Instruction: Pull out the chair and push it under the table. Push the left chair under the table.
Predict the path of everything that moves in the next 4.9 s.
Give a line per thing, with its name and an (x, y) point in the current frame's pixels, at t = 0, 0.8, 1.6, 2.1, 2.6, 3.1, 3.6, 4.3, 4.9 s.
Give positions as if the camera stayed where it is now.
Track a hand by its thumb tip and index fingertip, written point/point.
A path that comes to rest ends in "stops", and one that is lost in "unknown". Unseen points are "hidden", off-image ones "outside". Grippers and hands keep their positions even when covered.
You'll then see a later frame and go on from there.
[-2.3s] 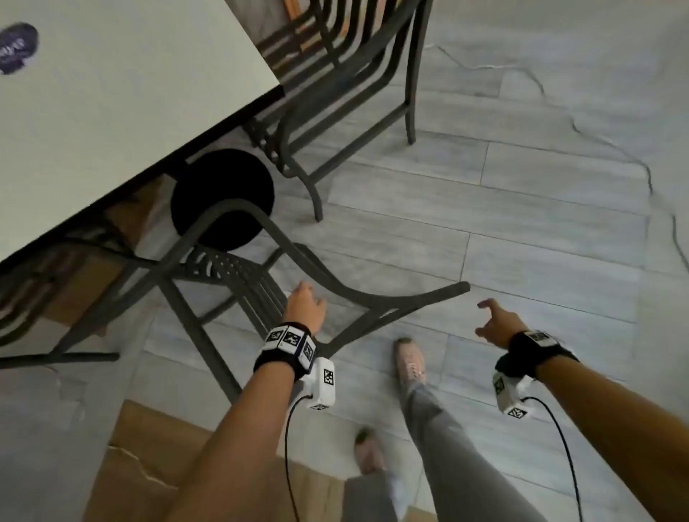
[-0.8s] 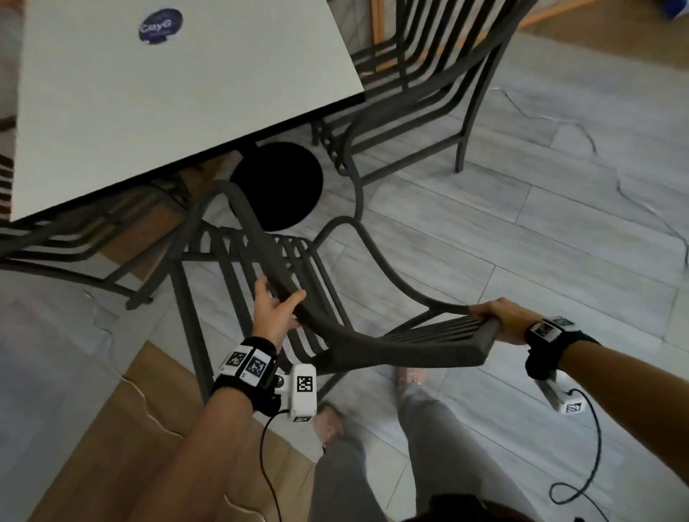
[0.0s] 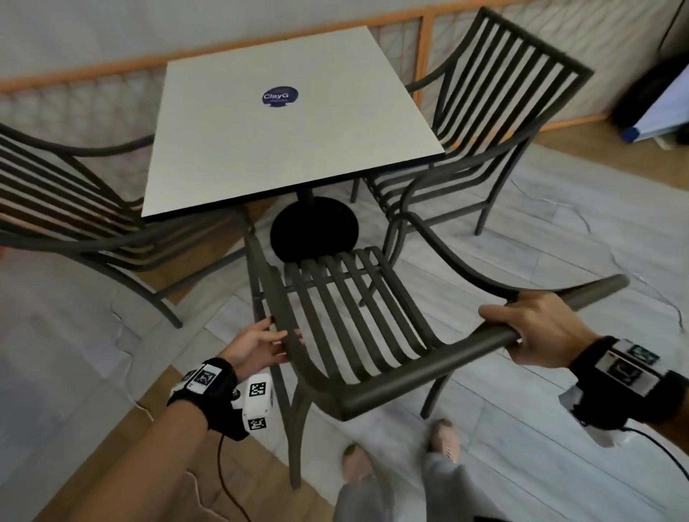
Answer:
dark gray slatted armchair: (371, 328) (348, 367) (335, 347) (340, 338) (340, 331) (326, 300) (324, 281) (328, 286) (321, 282)
left hand: (286, 333)/(293, 319) (249, 362)/(253, 339) (276, 346)/(263, 327) (300, 448)/(309, 395) (267, 420)/(306, 385) (254, 367)/(285, 344) (265, 339)/(290, 325) (262, 339)/(285, 323) (203, 334)/(203, 313)
right hand: (522, 347)/(495, 329) (410, 449)/(392, 424) (360, 395)/(352, 389) (409, 374)/(396, 360) (411, 357)/(400, 360) (388, 322)/(387, 326) (382, 303)/(385, 298) (384, 308)/(387, 307) (257, 318)/(252, 287)

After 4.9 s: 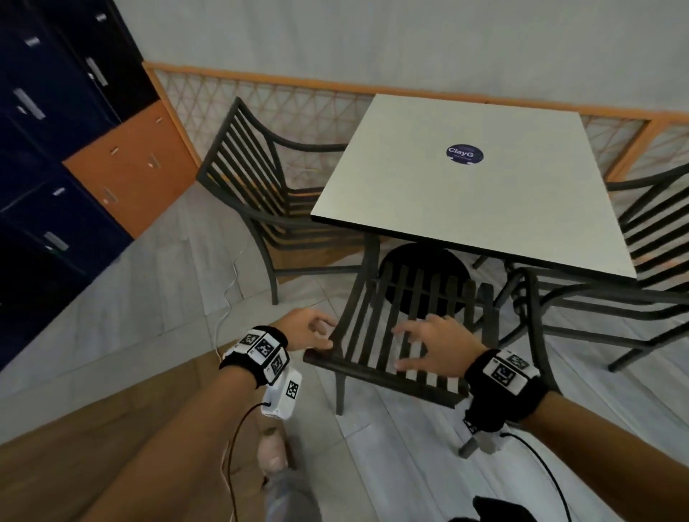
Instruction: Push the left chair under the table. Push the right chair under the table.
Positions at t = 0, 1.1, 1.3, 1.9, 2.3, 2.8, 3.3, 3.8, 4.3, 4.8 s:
dark gray slatted armchair: (274, 199) (261, 173) (266, 178) (284, 174) (294, 181) (302, 180) (304, 180) (304, 180) (304, 180) hidden
left hand: (332, 347)/(336, 327) (212, 180)/(197, 166) (212, 182)/(200, 164) (222, 162)/(214, 144) (234, 163)/(226, 143) (240, 169)/(228, 142) (232, 194)/(239, 182) (292, 234)/(307, 221) (558, 312)/(574, 283) (662, 325)/(656, 302)
right hand: (392, 365)/(392, 329) (295, 226)/(300, 212) (300, 225)/(305, 216) (304, 214)/(312, 210) (316, 214)/(324, 208) (314, 214)/(323, 209) (261, 218)/(271, 214) (328, 238)/(343, 231) (613, 341)/(618, 329) outside

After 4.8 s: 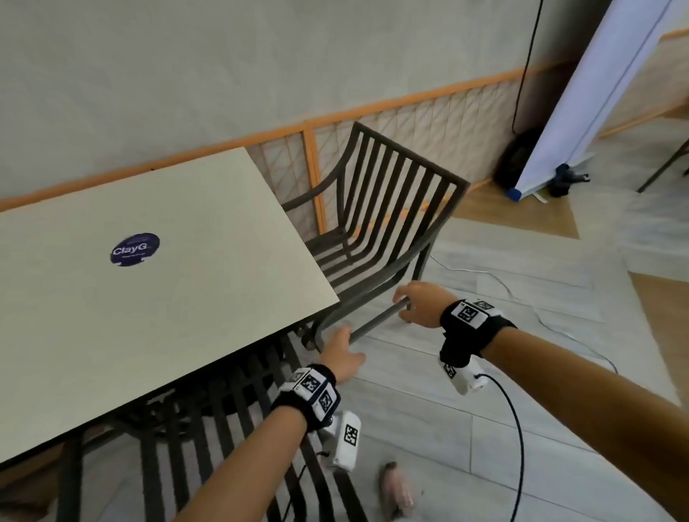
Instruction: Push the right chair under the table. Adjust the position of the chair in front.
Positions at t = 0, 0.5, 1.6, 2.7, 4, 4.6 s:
dark gray slatted armchair: (205, 452) (205, 452) (205, 452) (205, 452) (205, 452) (230, 495)
dark gray slatted armchair: (377, 231) (375, 235) (363, 221) (357, 218) (351, 230) (351, 230)
left hand: (362, 358)/(354, 328) (364, 317)/(339, 296) (347, 288)/(326, 265) (341, 294)/(314, 274) outside/(290, 490) outside
right hand: (399, 312)/(395, 299) (394, 274)/(387, 258) (366, 259)/(365, 253) (353, 263)/(351, 258) (304, 440)/(294, 415) outside

